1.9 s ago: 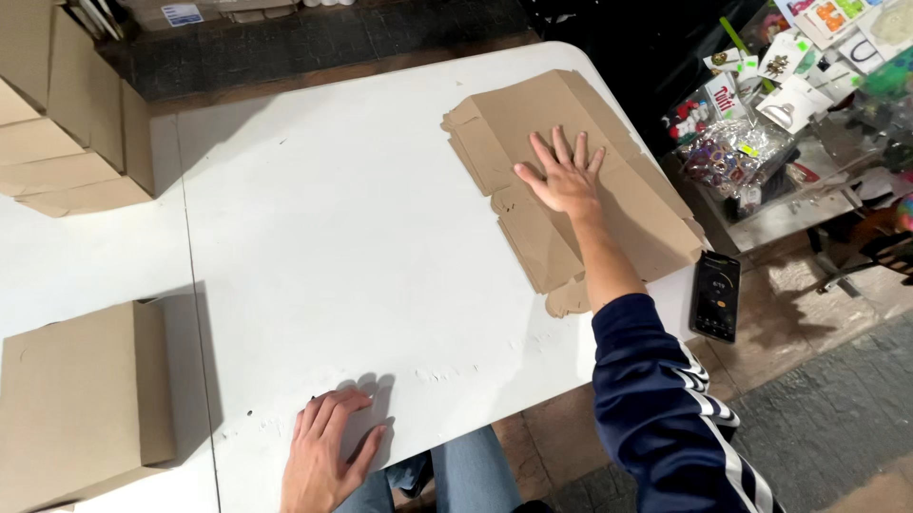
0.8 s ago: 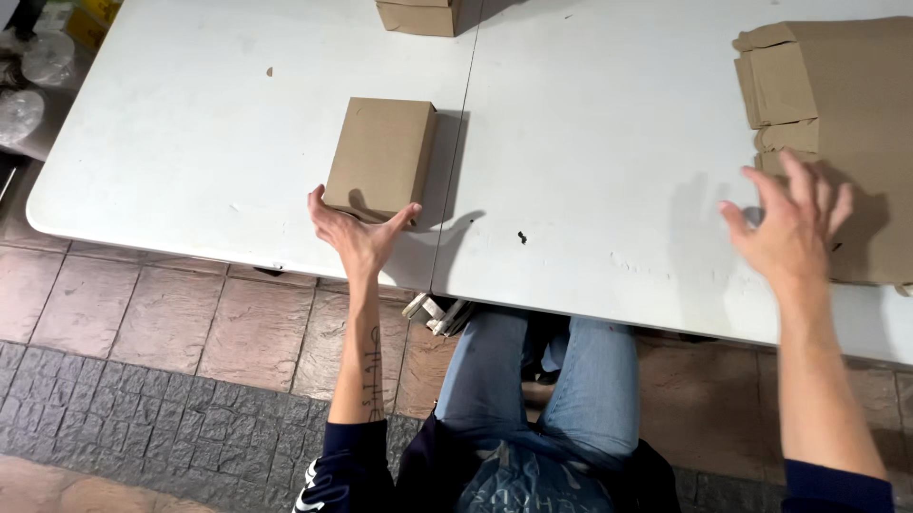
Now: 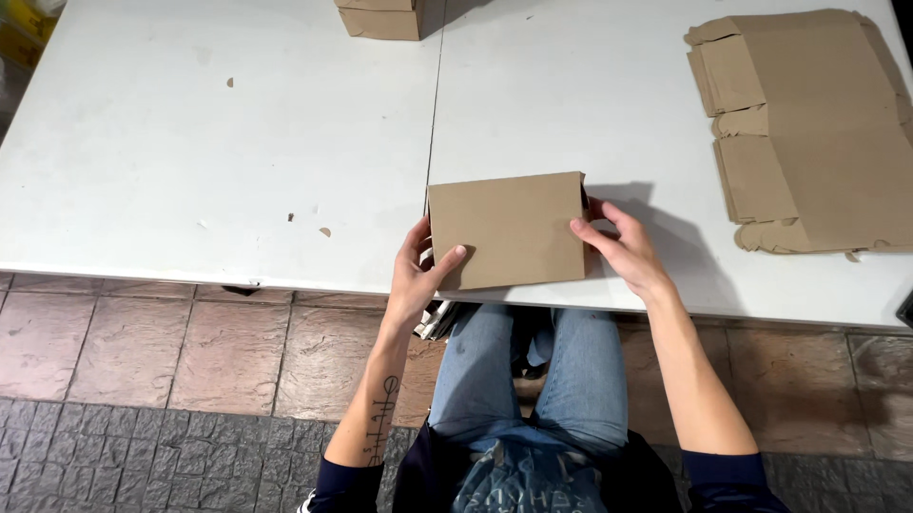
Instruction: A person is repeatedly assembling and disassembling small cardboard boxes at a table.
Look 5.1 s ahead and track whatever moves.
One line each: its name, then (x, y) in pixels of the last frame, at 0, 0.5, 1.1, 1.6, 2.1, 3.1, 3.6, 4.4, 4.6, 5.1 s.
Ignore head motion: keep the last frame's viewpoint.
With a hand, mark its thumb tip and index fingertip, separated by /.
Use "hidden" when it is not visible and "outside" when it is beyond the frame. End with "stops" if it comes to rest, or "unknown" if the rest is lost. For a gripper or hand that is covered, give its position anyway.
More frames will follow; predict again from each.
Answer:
brown cardboard box: (506, 231) (530, 225) (542, 208) (573, 224) (572, 224) (564, 225) (559, 220) (485, 197) stops
left hand: (472, 252)/(433, 216) (480, 250)/(438, 213) (493, 280)/(462, 239) (551, 319)/(547, 295) (547, 316)/(566, 316) (540, 321)/(561, 317) (504, 304)/(523, 299) (429, 211)/(448, 197) (514, 267)/(511, 253) (472, 279)/(458, 268)
right hand: (572, 219)/(604, 205) (596, 229)/(614, 189) (616, 221)/(673, 148) (577, 311)/(588, 301) (575, 317)/(610, 326) (569, 322)/(608, 332) (564, 334)/(561, 333) (560, 262)/(565, 250) (531, 268)/(531, 259) (500, 272)/(500, 272)

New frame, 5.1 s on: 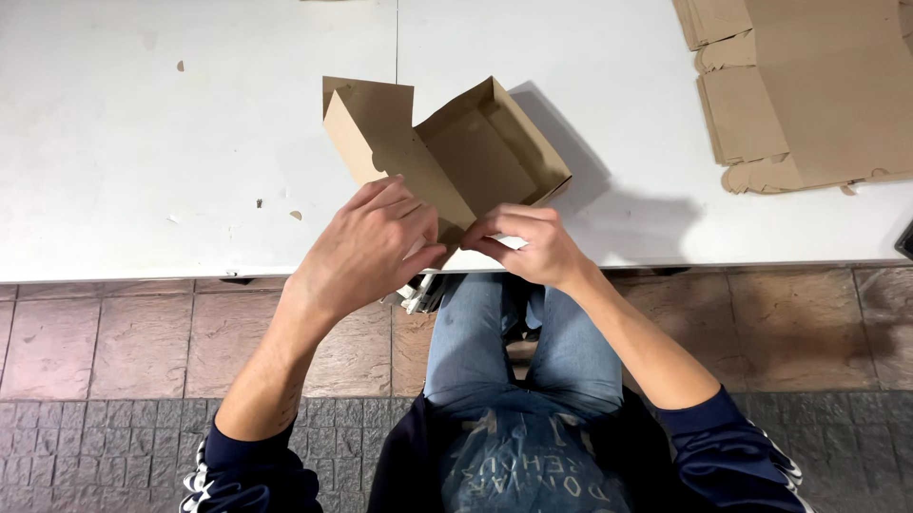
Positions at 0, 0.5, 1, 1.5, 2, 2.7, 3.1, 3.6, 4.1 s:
brown cardboard box: (442, 157) (452, 158) (455, 158) (460, 154) (460, 155) (422, 159) stops
left hand: (436, 250)/(420, 240) (434, 252)/(420, 245) (438, 248)/(426, 242) (436, 246)/(421, 240) (434, 239)/(415, 236) (391, 235)/(380, 223) (450, 247)/(456, 255) (450, 239)/(456, 250) (435, 262)/(430, 237)
right hand: (465, 240)/(463, 241) (460, 245)/(459, 245) (456, 248)/(457, 238) (452, 250)/(457, 246) (473, 246)/(470, 241) (514, 243)/(502, 241) (484, 243)/(485, 238) (490, 241)/(493, 246) (491, 258)/(492, 230)

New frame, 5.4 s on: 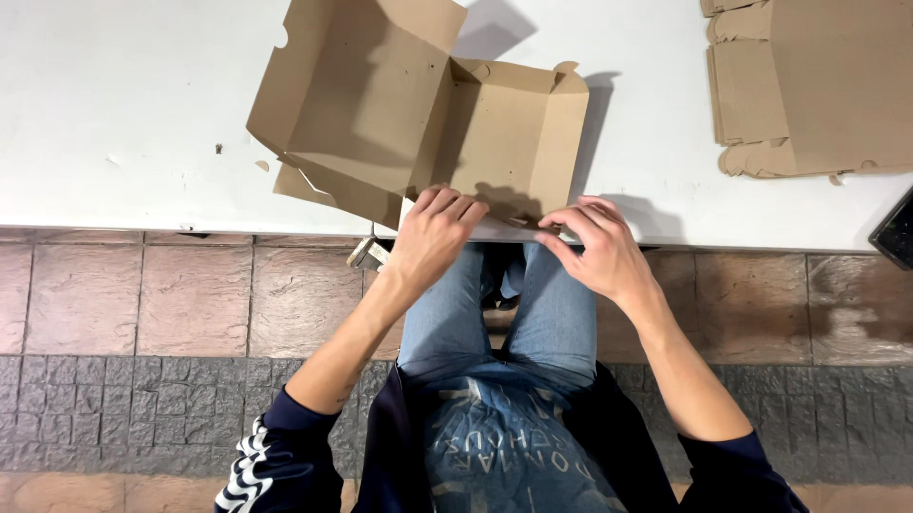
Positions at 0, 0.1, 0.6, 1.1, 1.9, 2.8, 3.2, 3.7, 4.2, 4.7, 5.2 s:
brown cardboard box: (422, 121) (425, 121) (461, 102) (483, 104) (473, 103) (488, 127) (477, 163) (551, 2) outside (794, 34) (798, 42)
left hand: (470, 214)/(472, 217) (463, 214)/(464, 219) (367, 177)/(375, 179) (464, 197)/(465, 190) (444, 194)/(452, 190) (404, 223)/(427, 213) (365, 205)/(376, 202) (403, 128)/(393, 128) (487, 202)/(488, 187) (488, 199)/(490, 188) (491, 193)/(491, 191)
right hand: (540, 234)/(545, 225) (539, 245)/(545, 232) (561, 184)/(558, 167) (495, 237)/(487, 231) (489, 192)/(468, 191) (563, 238)/(566, 216) (656, 216)/(612, 194) (792, 59)/(830, 42) outside (874, 120)/outside outside

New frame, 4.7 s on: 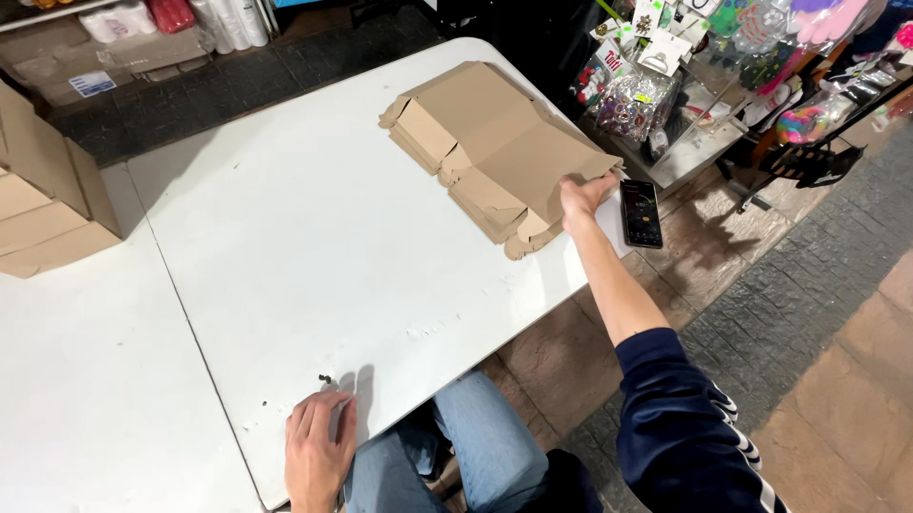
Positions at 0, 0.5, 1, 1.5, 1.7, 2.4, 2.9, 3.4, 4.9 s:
stack of cardboard boxes: (48, 192) (48, 192) (48, 192) (48, 192) (48, 192) (48, 192) outside (6, 251) outside
left hand: (350, 406)/(346, 397) (349, 400)/(348, 399) (355, 402)/(352, 404) (349, 398)/(346, 404) (344, 407)/(339, 411) (112, 267)/outside (111, 222)/outside (120, 282)/outside outside
right hand: (564, 186)/(599, 171) (458, 147)/(462, 115) (448, 133)/(455, 121) (479, 165)/(488, 140) (499, 194)/(516, 170) (439, 330)/(442, 286) (435, 318)/(444, 280) (430, 327)/(443, 282) (435, 340)/(447, 297)

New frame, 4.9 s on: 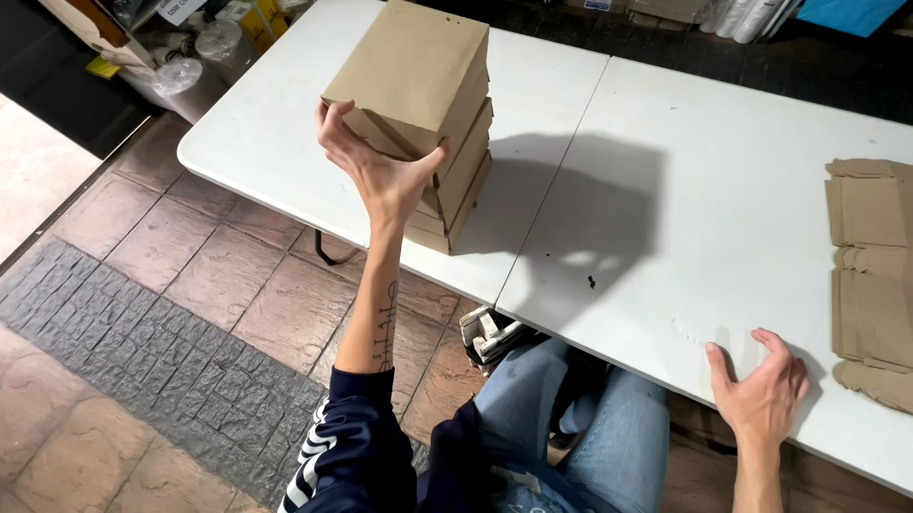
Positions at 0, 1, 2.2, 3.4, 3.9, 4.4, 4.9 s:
brown cardboard box: (408, 78) (745, 296) (757, 277) (739, 249) (736, 242) (722, 245) (720, 245)
left hand: (441, 142)/(352, 107) (602, 333)/(599, 270) (604, 286)/(588, 258) (581, 300)/(592, 282) (608, 305)/(602, 302) (611, 316)/(613, 309) (608, 314)/(613, 311)
right hand: (711, 352)/(764, 337) (732, 336)/(741, 327) (731, 317)/(741, 303) (708, 369)/(718, 340) (666, 336)/(652, 327) (650, 321)/(651, 331) (637, 325)/(641, 331)

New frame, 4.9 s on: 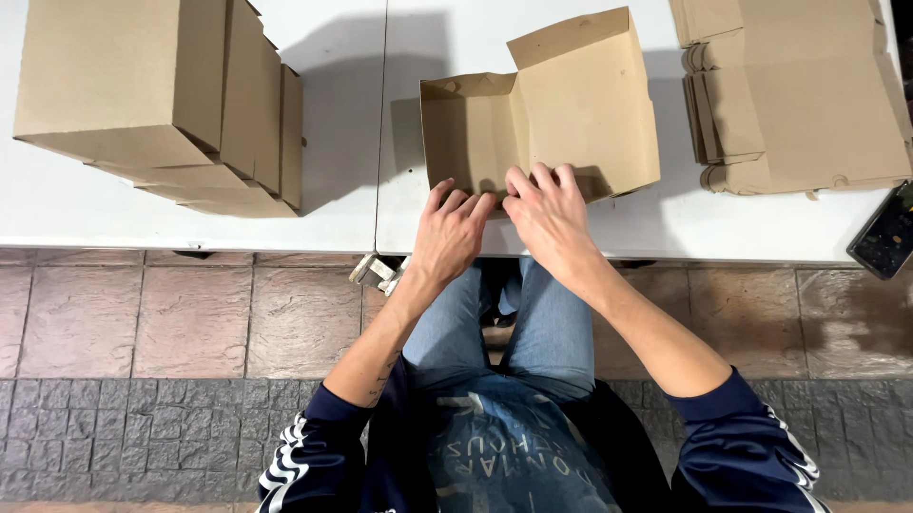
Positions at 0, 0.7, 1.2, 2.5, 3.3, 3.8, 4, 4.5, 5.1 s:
brown cardboard box: (539, 117) (534, 114) (537, 115) (514, 130) (466, 126) (471, 127) (470, 126) (473, 123) (470, 144)
left hand: (482, 212)/(486, 206) (445, 220)/(446, 219) (450, 213)/(447, 213) (501, 232)/(504, 226) (497, 226)/(508, 219) (492, 226)/(505, 211) (489, 241)/(507, 223) (458, 225)/(465, 214) (441, 230)/(445, 222)
right hand: (515, 210)/(520, 215) (476, 219)/(487, 218) (471, 208)/(483, 215) (551, 255)/(566, 232) (547, 223)/(546, 220) (531, 234)/(535, 208) (522, 221)/(519, 223) (501, 215)/(508, 223) (519, 219)/(520, 222)

